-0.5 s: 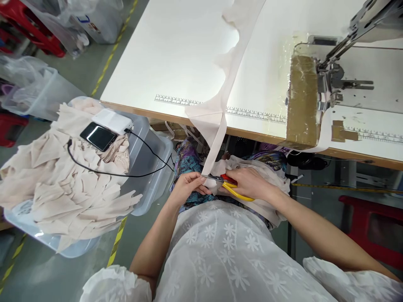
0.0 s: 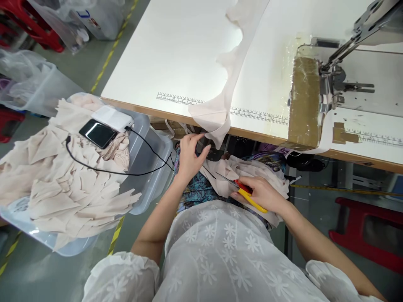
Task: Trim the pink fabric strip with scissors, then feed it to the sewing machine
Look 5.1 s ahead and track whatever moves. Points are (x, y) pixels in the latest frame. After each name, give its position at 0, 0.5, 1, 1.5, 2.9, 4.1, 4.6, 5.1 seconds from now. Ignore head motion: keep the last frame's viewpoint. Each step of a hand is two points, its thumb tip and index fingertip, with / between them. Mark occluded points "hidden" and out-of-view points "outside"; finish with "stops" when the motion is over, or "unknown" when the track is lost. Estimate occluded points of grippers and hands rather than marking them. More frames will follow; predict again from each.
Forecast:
scissors with yellow and red handles: (241, 190) (259, 185) (241, 182) (234, 179) (234, 174) (309, 209) (239, 184) (237, 182)
pale pink fabric strip: (222, 101) (192, 84) (188, 91) (189, 96) (192, 87) (231, 98) stops
left hand: (208, 146)/(204, 137) (168, 169)/(167, 169) (210, 170)/(206, 177) (211, 169)/(212, 174) (227, 166)/(222, 171) (215, 172)/(212, 175) (216, 172)/(215, 178) (217, 173)/(214, 178)
right hand: (230, 193)/(247, 193) (244, 187)/(259, 190) (230, 189)/(243, 190) (225, 187)/(241, 185) (226, 177)/(234, 178) (296, 213)/(304, 219) (229, 190)/(245, 190) (227, 185)/(244, 185)

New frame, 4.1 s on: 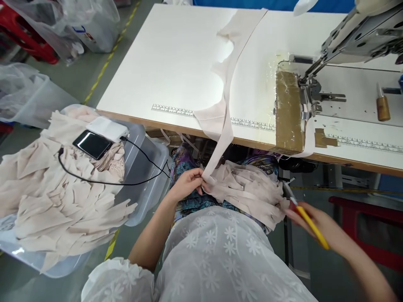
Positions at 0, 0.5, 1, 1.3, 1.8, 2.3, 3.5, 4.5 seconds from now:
scissors with yellow and red handles: (301, 211) (234, 189) (232, 187) (230, 186) (234, 188) (256, 192) (234, 185) (231, 182)
pale pink fabric strip: (222, 109) (222, 112) (223, 111) (223, 111) (225, 108) (215, 103) (184, 102) (183, 102)
left hand: (211, 179)/(208, 181) (212, 178)/(211, 184) (212, 179)/(210, 185) (212, 180)/(211, 185) (206, 173)/(205, 175) (183, 160)/(184, 163) (210, 174)/(210, 180) (218, 177)/(215, 183)
right hand: (289, 215)/(298, 221) (225, 195)/(241, 195) (223, 190)/(239, 190) (223, 190)/(235, 189) (225, 189)/(242, 192) (242, 193)/(257, 196) (224, 190)/(239, 189) (220, 186)/(234, 185)

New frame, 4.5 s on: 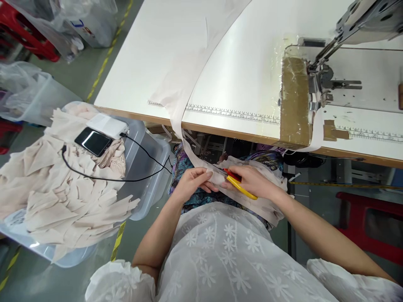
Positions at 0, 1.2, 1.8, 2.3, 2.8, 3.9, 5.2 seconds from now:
scissors with yellow and red handles: (232, 179) hidden (236, 180) (229, 174) (227, 173) (265, 180) (233, 176)
pale pink fabric strip: (179, 96) (202, 100) (202, 101) (201, 100) (203, 100) (174, 91) (154, 99)
left hand: (217, 174)/(216, 180) (203, 177)/(200, 179) (207, 170)/(207, 174) (204, 169)/(205, 173) (204, 167)/(205, 173) (173, 166)/(172, 170) (206, 167)/(209, 173)

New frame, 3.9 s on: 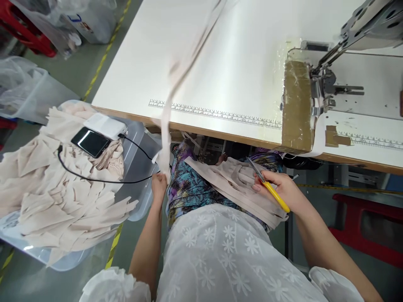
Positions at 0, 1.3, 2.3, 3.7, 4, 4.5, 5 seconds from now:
scissors with yellow and red handles: (266, 184) (234, 179) (232, 175) hidden (239, 189) (227, 183) (225, 184)
pale pink fabric strip: (173, 91) (153, 99) (152, 98) (212, 95) (212, 98) stops
left hand: (172, 167)/(170, 172) (206, 171)/(209, 176) (217, 172)/(214, 177) (206, 178)/(205, 181) (204, 179)/(205, 182) stops
right hand: (248, 185)/(265, 188) (223, 186)/(241, 181) (220, 181)/(233, 179) unknown

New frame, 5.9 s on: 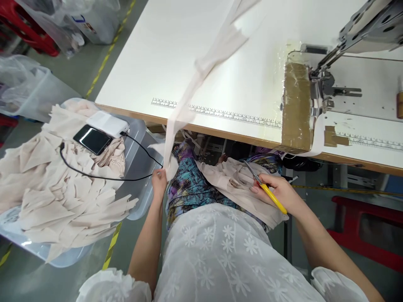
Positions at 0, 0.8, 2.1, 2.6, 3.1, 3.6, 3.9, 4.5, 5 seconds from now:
scissors with yellow and red handles: (264, 186) (242, 181) (234, 181) (248, 184) outside (278, 205) (237, 195) (234, 191) (232, 190)
pale pink fabric strip: (192, 88) (202, 94) (203, 93) (205, 84) (203, 99) (231, 112) stops
left hand: (168, 167)/(169, 169) (215, 173)/(213, 177) (212, 172)/(210, 178) (204, 117)/(199, 118) (194, 103)/(190, 114) (209, 181)/(208, 187) (209, 183)/(208, 186) stops
right hand: (247, 189)/(264, 191) (230, 188)/(244, 187) (223, 184)/(242, 183) (235, 181)/(245, 185) (376, 197)/(359, 210) unknown

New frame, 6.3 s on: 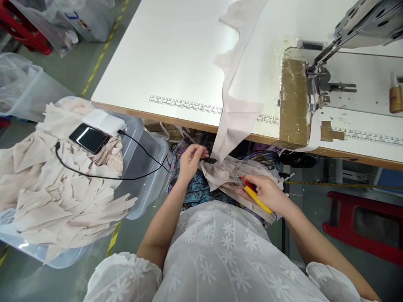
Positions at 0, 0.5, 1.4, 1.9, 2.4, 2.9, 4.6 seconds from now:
scissors with yellow and red handles: (248, 188) (259, 187) (245, 183) (239, 180) (234, 180) (233, 180) (276, 201)
pale pink fabric strip: (232, 101) (232, 101) (192, 91) (190, 91) (189, 92) (190, 91) (208, 98)
left hand: (202, 148)/(203, 151) (211, 145)/(210, 149) (211, 174)/(208, 180) (213, 170)/(214, 176) (211, 171)/(211, 178) (212, 172)/(212, 179) (203, 168)/(202, 170)
right hand: (234, 190)/(253, 192) (243, 188)/(258, 191) (231, 187)/(246, 188) (228, 189)/(243, 186) (224, 187)/(241, 185) (223, 188)/(241, 184) (255, 201)/(263, 207)

